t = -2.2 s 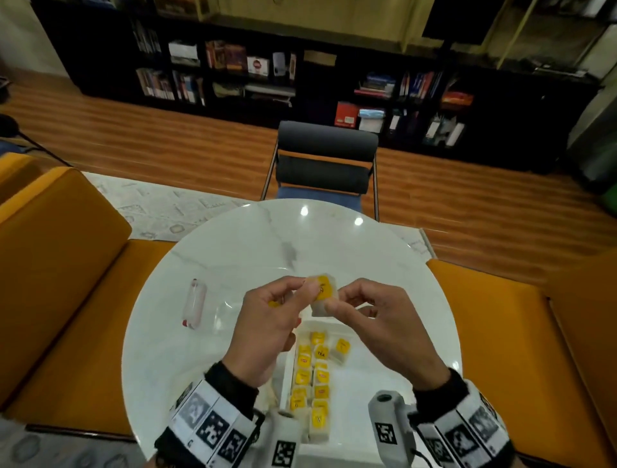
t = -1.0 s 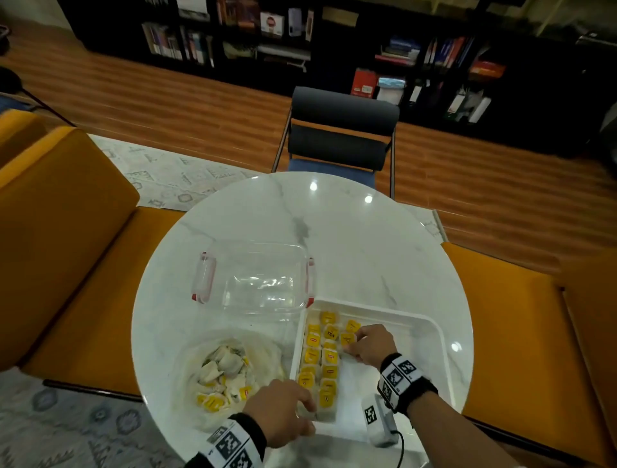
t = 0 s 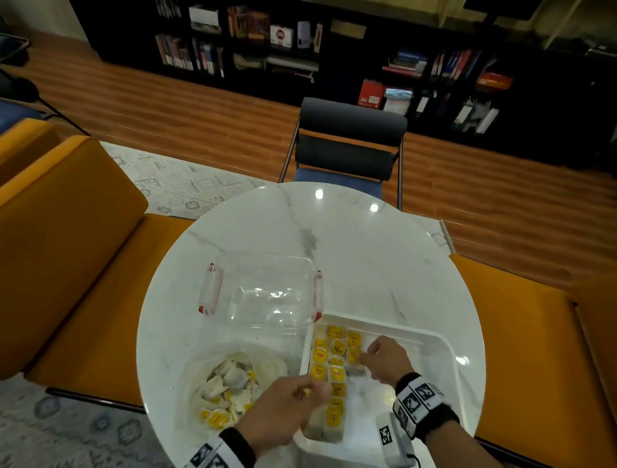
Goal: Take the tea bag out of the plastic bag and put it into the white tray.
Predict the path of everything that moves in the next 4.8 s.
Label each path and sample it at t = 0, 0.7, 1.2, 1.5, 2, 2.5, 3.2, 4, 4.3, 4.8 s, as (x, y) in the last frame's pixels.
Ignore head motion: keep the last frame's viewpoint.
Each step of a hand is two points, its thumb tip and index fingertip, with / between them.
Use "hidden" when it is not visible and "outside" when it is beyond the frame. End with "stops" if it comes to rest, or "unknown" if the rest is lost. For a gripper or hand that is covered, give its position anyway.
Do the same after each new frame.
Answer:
tea bag with yellow tag: (308, 391) (306, 334) (332, 312) (353, 286) (354, 286) (360, 333) (355, 373) stops
left hand: (330, 381)/(334, 395) (309, 324)/(311, 286) (335, 328)/(329, 296) (323, 306)/(317, 299) (352, 283)/(352, 284) (337, 324)/(342, 314) (314, 442)/(312, 448) (209, 388)/(215, 386) (207, 409)/(225, 389) (211, 414)/(229, 384)
right hand: (356, 358)/(368, 355) (321, 319)/(333, 338) (343, 302)/(340, 313) (367, 279)/(366, 287) (362, 289)/(362, 282) (367, 331)/(370, 336) (349, 378)/(372, 386) (237, 393)/(233, 391) (241, 397)/(235, 381) (243, 407)/(233, 384)

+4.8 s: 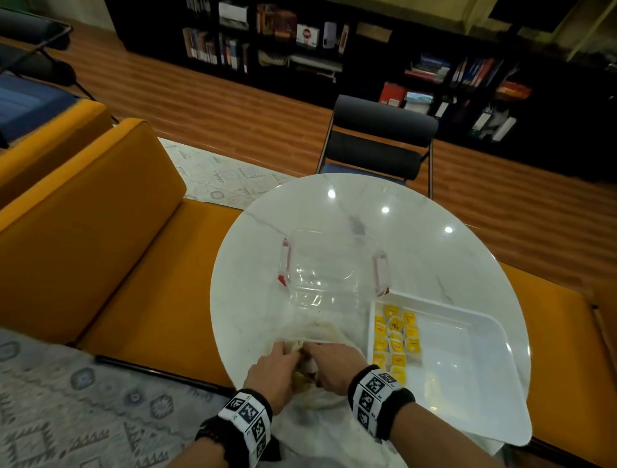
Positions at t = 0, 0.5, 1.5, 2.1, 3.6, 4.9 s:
bunch of tea bags: hidden (305, 351) (305, 346) (322, 334) (334, 267) (290, 314)
left hand: (289, 375)/(300, 351) (295, 371)/(289, 367) (292, 353)/(297, 352) (301, 335)/(304, 336) (293, 280)/(322, 292) (261, 286)/(299, 274)
right hand: (318, 370)/(305, 350) (320, 356)/(321, 351) (303, 349)/(305, 349) (327, 328)/(328, 329) (329, 258)/(338, 271) (292, 313)/(302, 294)

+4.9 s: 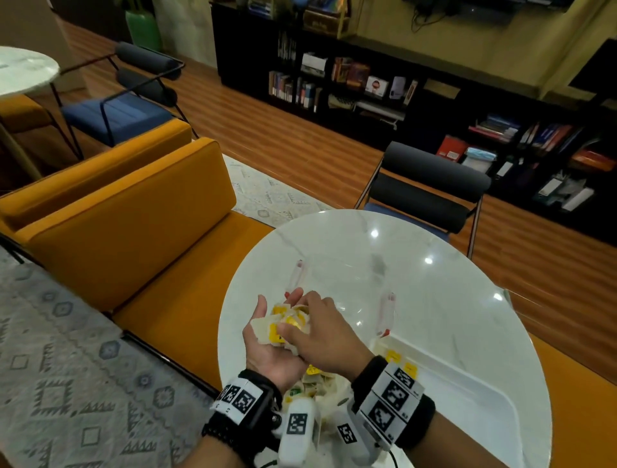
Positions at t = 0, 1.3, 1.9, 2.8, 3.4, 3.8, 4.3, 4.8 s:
bunch of tea bags: (280, 325) (310, 343) (338, 324) (335, 311) (351, 309) (403, 329) (363, 357) (357, 355)
tea bag with yellow tag: hidden (327, 311) (395, 277) (370, 279) (386, 287) (441, 310) (408, 417) (405, 418)
left hand: (261, 294)/(297, 292) (312, 304)/(333, 312) (357, 288)/(363, 291) (357, 281)/(355, 276) (375, 282)/(376, 283) (434, 310)/(430, 311) (387, 336)/(387, 336) (372, 322)/(381, 332)
right hand: (279, 323)/(295, 310) (332, 301)/(333, 302) (399, 275)/(400, 269) (372, 277)/(372, 271) (388, 285)/(389, 279) (438, 315)/(435, 312) (411, 428)/(421, 431) (400, 423)/(424, 435)

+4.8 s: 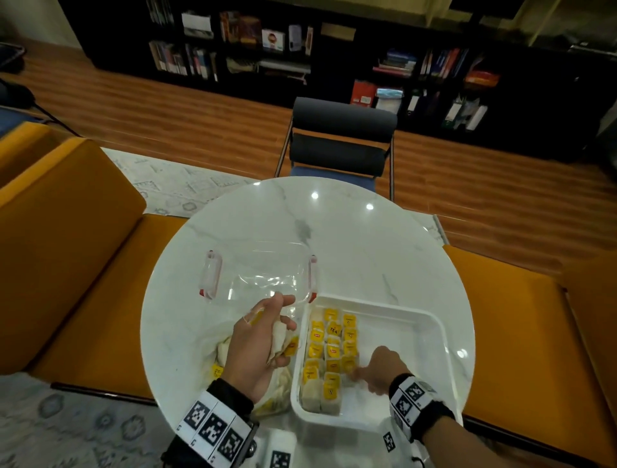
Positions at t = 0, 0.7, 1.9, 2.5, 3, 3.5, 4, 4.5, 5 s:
bunch of tea bags: (273, 333) (287, 344) (296, 343) (291, 356) (273, 329) (309, 294) (293, 289) (294, 295) (321, 299)
tea bag with yellow tag: hidden hidden (308, 347) (317, 352) (301, 311) (338, 304) (324, 291) (327, 287) (355, 302)
left hand: (279, 295)/(294, 301) (303, 307)/(318, 326) (309, 328)/(328, 316) (325, 352)/(326, 334) (293, 293)/(294, 311) (350, 303)/(346, 303) (330, 291)/(322, 298) (320, 290)/(314, 305) (353, 294)/(345, 315)
right hand: (346, 371)/(368, 374) (309, 343)/(304, 341) (348, 239)/(338, 247) (352, 226)/(341, 236) (364, 213)/(359, 216) (382, 204)/(374, 198) (380, 237)/(378, 240) (337, 279)/(337, 279) (360, 292)/(360, 289)

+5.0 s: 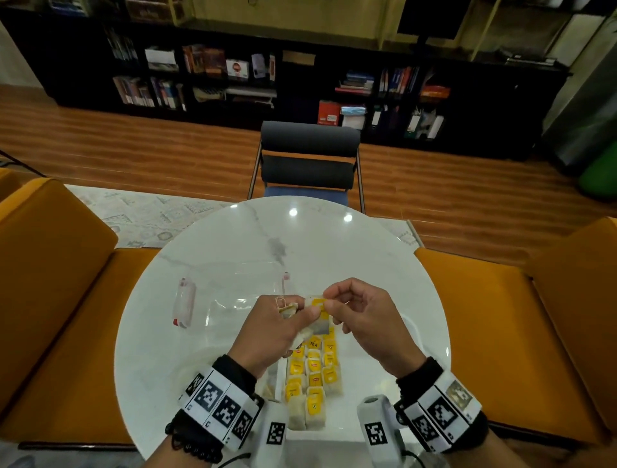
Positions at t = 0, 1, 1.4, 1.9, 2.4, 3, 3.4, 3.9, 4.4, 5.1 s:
bunch of tea bags: (290, 314) (325, 320) (320, 319) (286, 346) (262, 357) (284, 348) (286, 355) (254, 363) (226, 326) (218, 301)
tea bag with yellow tag: (319, 313) (353, 312) (352, 320) (351, 384) (335, 395) stops
tea bag without tag: hidden hidden hidden hidden hidden hidden (298, 329) (264, 313) (273, 304) (258, 293)
left hand: (320, 305)/(313, 326) (355, 307)/(353, 321) (351, 314)/(354, 312) (315, 337)/(314, 353) (285, 342)/(290, 354) (293, 318)/(311, 327) (290, 312)/(316, 328) (261, 327)/(277, 337) (250, 301)/(254, 278) (249, 287)/(249, 295)
right hand: (327, 302)/(327, 299) (363, 307)/(363, 309) (357, 328)/(367, 328) (352, 396)/(359, 388) (339, 405)/(346, 386) (322, 334)/(331, 332) (300, 319)/(303, 332) (274, 288)/(268, 313) (278, 293)/(263, 307) (278, 286)/(274, 275)

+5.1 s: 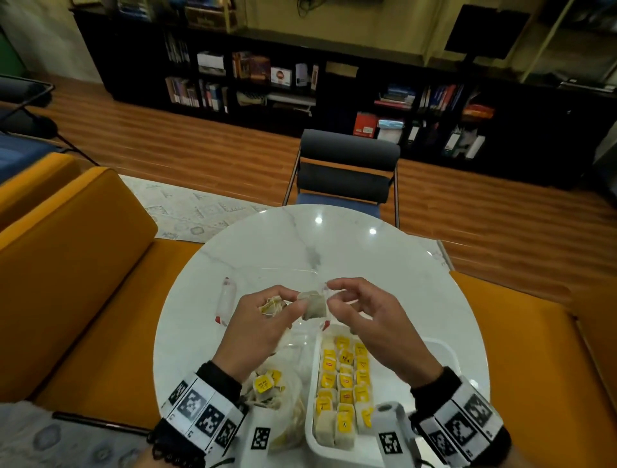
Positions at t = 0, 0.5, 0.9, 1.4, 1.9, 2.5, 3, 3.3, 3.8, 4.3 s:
bunch of tea bags: (273, 308) (260, 300) (273, 301) (282, 297) (297, 300) (345, 323) (340, 369) (321, 379) (310, 377) (310, 380)
tea bag without tag: (312, 305) (298, 302) (309, 295) (318, 290) (337, 293) (390, 323) (382, 368) (381, 431) (367, 439) (368, 440)
left hand: (304, 298)/(303, 305) (287, 289)/(293, 287) (306, 291)/(307, 292) (316, 287)/(316, 297) (331, 294)/(329, 304) (382, 321)/(378, 327) (369, 368)/(360, 374) (347, 371)/(348, 380) (337, 367)/(340, 377) (320, 345)/(338, 357)
right hand: (333, 301)/(328, 288) (308, 292)/(301, 291) (323, 285)/(315, 285) (335, 285)/(327, 278) (349, 284)/(342, 284) (388, 320)/(385, 312) (376, 371)/(382, 377) (382, 433)/(390, 437) (368, 433)/(393, 428) (365, 400)/(391, 408)

